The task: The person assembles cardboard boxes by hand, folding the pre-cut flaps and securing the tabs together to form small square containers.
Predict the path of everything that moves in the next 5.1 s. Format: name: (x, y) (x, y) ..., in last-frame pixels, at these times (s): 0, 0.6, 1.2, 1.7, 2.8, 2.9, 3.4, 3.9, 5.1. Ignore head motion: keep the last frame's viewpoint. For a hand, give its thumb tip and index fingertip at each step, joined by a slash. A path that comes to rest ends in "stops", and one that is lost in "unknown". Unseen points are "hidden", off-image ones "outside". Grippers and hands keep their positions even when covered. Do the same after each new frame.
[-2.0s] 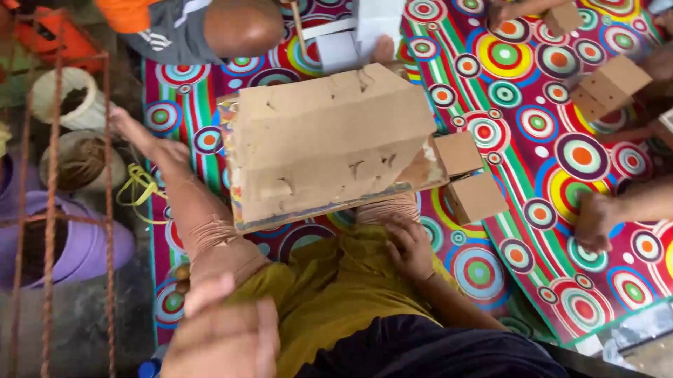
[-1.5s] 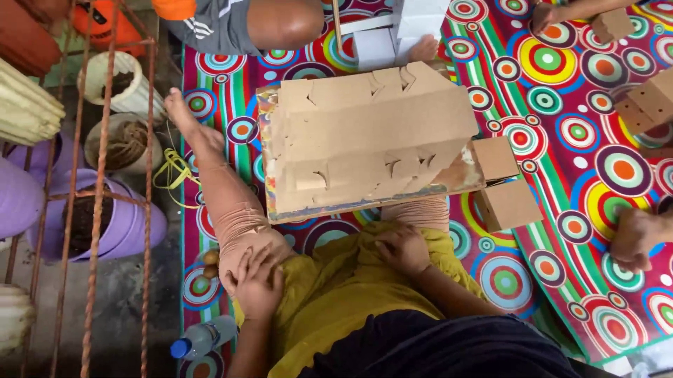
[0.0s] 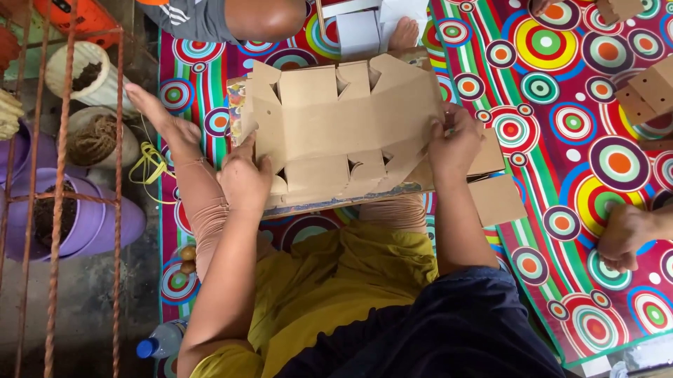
brown die-cut cardboard box blank: (342, 128) (339, 124) (336, 131) (332, 139) (319, 139) (317, 139) (324, 139) (329, 127) (330, 147)
left hand: (265, 159)/(252, 135) (269, 161)/(258, 130) (280, 184)/(270, 142) (297, 178)/(280, 143) (316, 168)/(306, 131) (313, 174)/(300, 135) (303, 206)/(289, 154) (290, 169)/(261, 151) (297, 177)/(291, 155)
right hand: (434, 123)/(444, 110) (410, 125)/(414, 109) (388, 152)/(389, 138) (383, 143)/(392, 110) (338, 155)/(349, 108) (339, 154)/(350, 110) (400, 134)/(396, 119) (399, 152)/(443, 101) (364, 167)/(370, 152)

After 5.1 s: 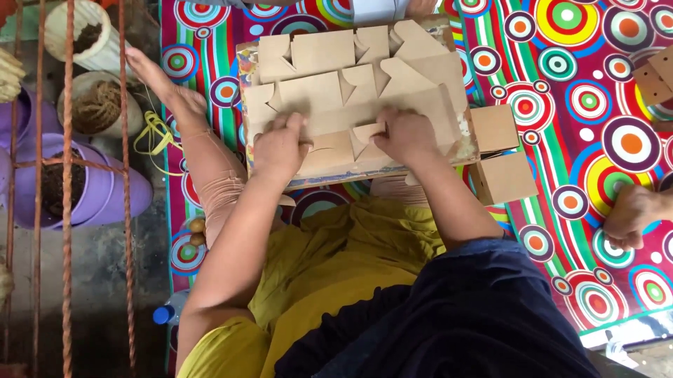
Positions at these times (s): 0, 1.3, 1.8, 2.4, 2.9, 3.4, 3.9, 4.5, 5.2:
brown die-cut cardboard box blank: (347, 116) (348, 109) (351, 107) (345, 104) (345, 102) (333, 98) (296, 102) (295, 96) (325, 148)
left hand: (308, 149)/(303, 126) (306, 150)/(289, 144) (303, 148)/(287, 140) (304, 149)/(282, 130) (305, 153)/(287, 135) (303, 152)/(293, 136) (286, 151)/(266, 144) (281, 141)/(271, 128) (312, 163)/(313, 142)
right hand: (377, 140)/(383, 125) (382, 130)/(389, 116) (425, 153)/(431, 127) (381, 131)/(402, 105) (379, 130)/(414, 89) (349, 131)/(356, 94) (330, 128)/(295, 113) (329, 102)/(331, 100) (335, 164)/(340, 167)

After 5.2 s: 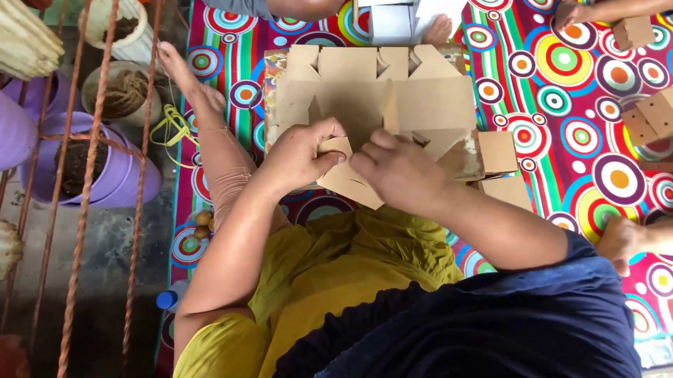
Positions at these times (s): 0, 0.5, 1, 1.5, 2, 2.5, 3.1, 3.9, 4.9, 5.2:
brown die-cut cardboard box blank: (352, 147) (356, 150) (358, 147) (349, 123) (342, 120) (338, 126) (345, 126) (346, 128) (343, 166) (360, 181)
left hand: (338, 160)/(341, 140) (338, 159)/(341, 143) (343, 156)/(344, 145) (342, 149)/(339, 152) (334, 161)/(329, 154) (317, 150)/(300, 134) (331, 165)/(324, 127) (337, 168)/(337, 140) (323, 203)/(325, 176) (320, 224)/(320, 170)
right hand: (360, 163)/(364, 166) (350, 173)/(359, 167) (362, 169)/(388, 119) (358, 152)/(375, 111) (344, 159)/(343, 134) (353, 164)/(348, 137) (359, 152)/(357, 131) (398, 145)/(394, 114) (408, 152)/(397, 142) (401, 177)/(399, 147)

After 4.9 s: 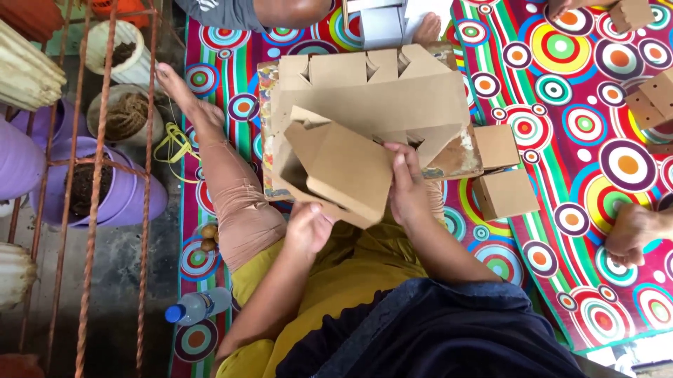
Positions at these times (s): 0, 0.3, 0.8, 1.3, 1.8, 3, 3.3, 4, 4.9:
brown die-cut cardboard box blank: (339, 170) (355, 184) (380, 202) (370, 202) (358, 207) (328, 223) (316, 222) (299, 221) (299, 205)
left hand: (322, 207)/(322, 180) (317, 229)/(314, 175) (357, 249)/(346, 176) (372, 255)/(360, 217) (320, 244)/(332, 241) (305, 269)/(298, 264) (284, 266)/(281, 268) (274, 258)/(283, 272) (262, 258)/(263, 251)
right hand: (402, 152)/(391, 142) (396, 177)/(393, 147) (404, 180)/(395, 151) (401, 185)/(394, 160) (389, 193)/(388, 173) (365, 238)/(353, 202) (350, 238)/(334, 202) (347, 216)/(324, 207) (352, 188)/(326, 177)

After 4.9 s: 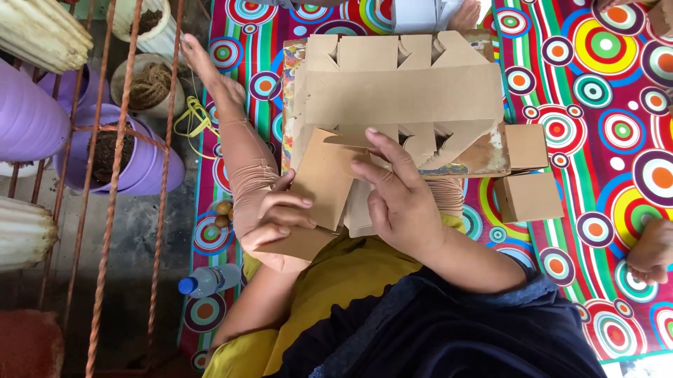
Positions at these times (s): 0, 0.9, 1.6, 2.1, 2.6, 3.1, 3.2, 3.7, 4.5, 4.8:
brown die-cut cardboard box blank: (324, 191) (329, 189) (338, 193) (348, 198) (358, 216) (362, 224) (363, 223) (368, 232) (374, 245) (375, 245)
left hand: (283, 242)/(284, 235) (277, 239)/(283, 231) (293, 243)/(292, 228) (286, 231)/(287, 216) (291, 227)/(299, 218) (286, 203)/(294, 198) (288, 201)/(296, 196) (293, 206)/(298, 202) (298, 212)/(303, 209) (302, 211)/(306, 208)
right hand: (379, 178)/(354, 164) (361, 192)/(348, 181) (367, 195)/(356, 188) (355, 205)/(381, 160) (354, 215)/(371, 166) (378, 239)/(384, 165) (382, 243)/(386, 165) (379, 239)/(389, 164) (416, 209)/(385, 209) (418, 217)/(390, 220)

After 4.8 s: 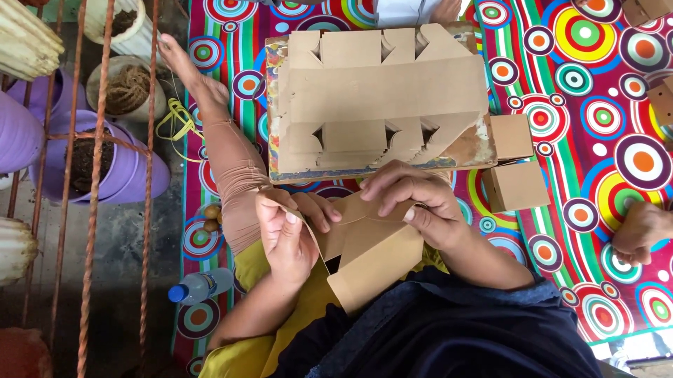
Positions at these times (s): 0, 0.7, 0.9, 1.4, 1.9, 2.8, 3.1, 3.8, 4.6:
brown die-cut cardboard box blank: (365, 244) (369, 242) (372, 242) (366, 235) (368, 229) (355, 243) (361, 243) (347, 227) (343, 211)
left hand: (289, 212)/(294, 209) (362, 260)/(333, 211) (368, 267)/(337, 222) (364, 274)/(335, 238) (363, 258)/(333, 221) (353, 252)/(338, 227) (357, 253)/(333, 228) (355, 238)/(318, 225) (331, 215)/(302, 212)
right hand: (406, 213)/(379, 217) (404, 217)/(381, 207) (429, 244)/(399, 219) (411, 253)/(407, 228) (394, 250)/(381, 234) (368, 267)/(361, 269) (387, 268)/(365, 244) (382, 242)/(356, 233) (368, 226)/(372, 208)

